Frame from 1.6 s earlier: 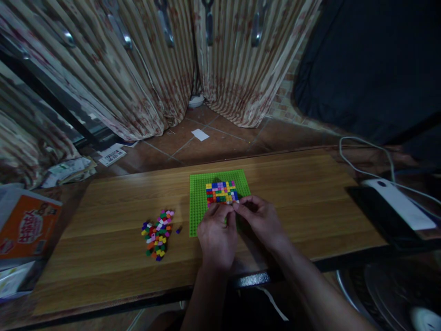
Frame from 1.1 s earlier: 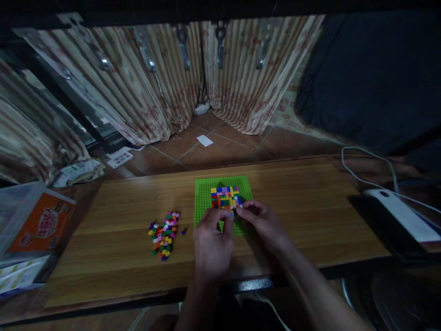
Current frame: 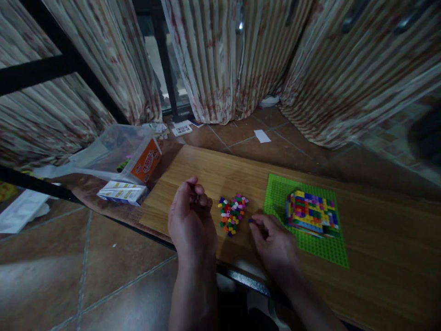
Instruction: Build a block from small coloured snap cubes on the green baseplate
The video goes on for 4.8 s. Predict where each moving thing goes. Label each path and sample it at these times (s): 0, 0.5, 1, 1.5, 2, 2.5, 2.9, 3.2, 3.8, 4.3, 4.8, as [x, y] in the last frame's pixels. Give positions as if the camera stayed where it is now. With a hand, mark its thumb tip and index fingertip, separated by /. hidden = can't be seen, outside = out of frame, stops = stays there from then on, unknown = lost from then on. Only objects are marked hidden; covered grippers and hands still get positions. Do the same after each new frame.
purple snap cube: [251, 221] [243, 213] hidden hidden hidden hidden hidden hidden hidden hidden hidden
pink snap cube: hidden hidden hidden hidden [289, 210] [318, 218] [343, 222] [350, 221] [330, 223] [331, 223] [324, 221]
left hand: [190, 180]/[196, 181] [193, 180]/[197, 181] [198, 179]/[200, 180] [216, 181]/[215, 180] [288, 206]/[285, 214] [312, 219]/[307, 216] [319, 216]/[310, 208] [312, 212]/[307, 210] [334, 251]/[327, 223] [339, 253]/[328, 222] [331, 247]/[330, 228]
right hand: [253, 224]/[250, 219] [248, 216]/[242, 214] [247, 202]/[239, 198] [248, 205]/[241, 209] [289, 214]/[284, 211] [321, 224]/[320, 223] [350, 225]/[350, 223] [348, 225]/[347, 218] [337, 228]/[329, 208] [342, 221]/[340, 211] [330, 217]/[331, 209]

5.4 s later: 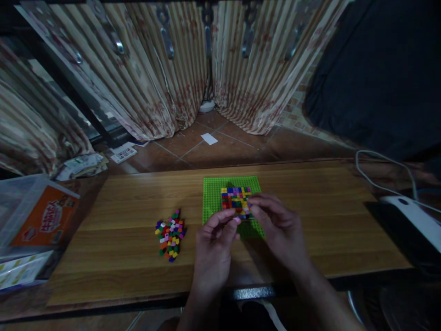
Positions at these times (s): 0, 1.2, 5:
left hand: [240, 219]/[237, 212] [245, 230]/[248, 214] [186, 226]/[187, 216]

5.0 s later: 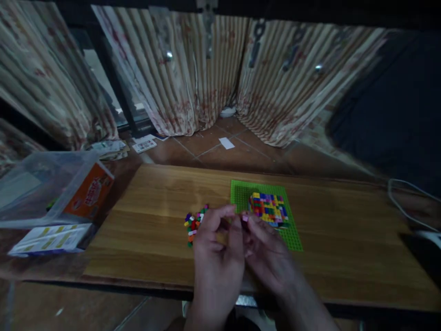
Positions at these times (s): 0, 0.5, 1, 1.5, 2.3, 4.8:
light pink snap cube: hidden [282, 228] [276, 223] [277, 220] [283, 222] hidden
left hand: [239, 222]/[240, 212] [277, 234]/[289, 231] [273, 225]/[278, 227] [273, 221]/[277, 224] [281, 225]/[283, 227] [290, 248]/[298, 239]

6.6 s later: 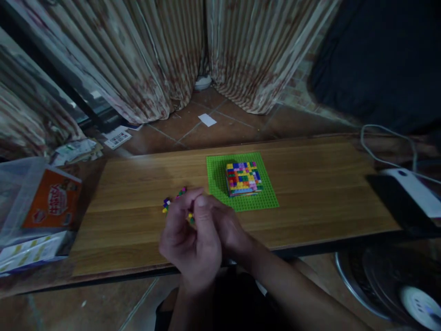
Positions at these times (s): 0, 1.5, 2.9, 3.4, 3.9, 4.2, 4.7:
left hand: [203, 204]/[202, 193] [253, 203]/[251, 187] unknown
right hand: [196, 215]/[185, 213] [254, 181]/[257, 173] unknown

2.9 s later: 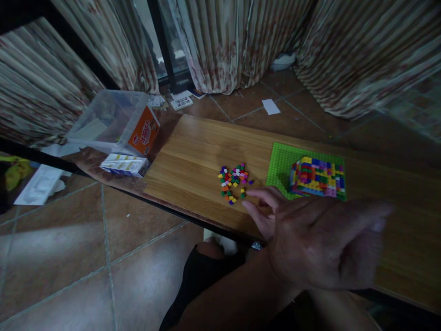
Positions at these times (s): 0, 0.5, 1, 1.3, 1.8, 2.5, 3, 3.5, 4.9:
orange snap cube: hidden hidden hidden [228, 191] [227, 189] [293, 183] [330, 189] [323, 186] hidden

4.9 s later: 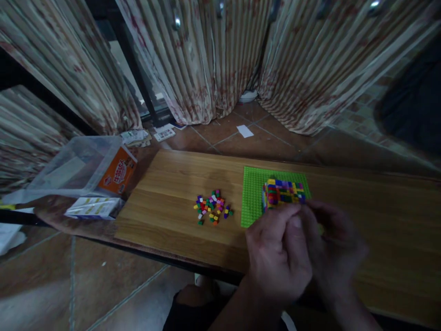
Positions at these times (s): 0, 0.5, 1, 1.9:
orange snap cube: [215, 223] hidden hidden [280, 208]

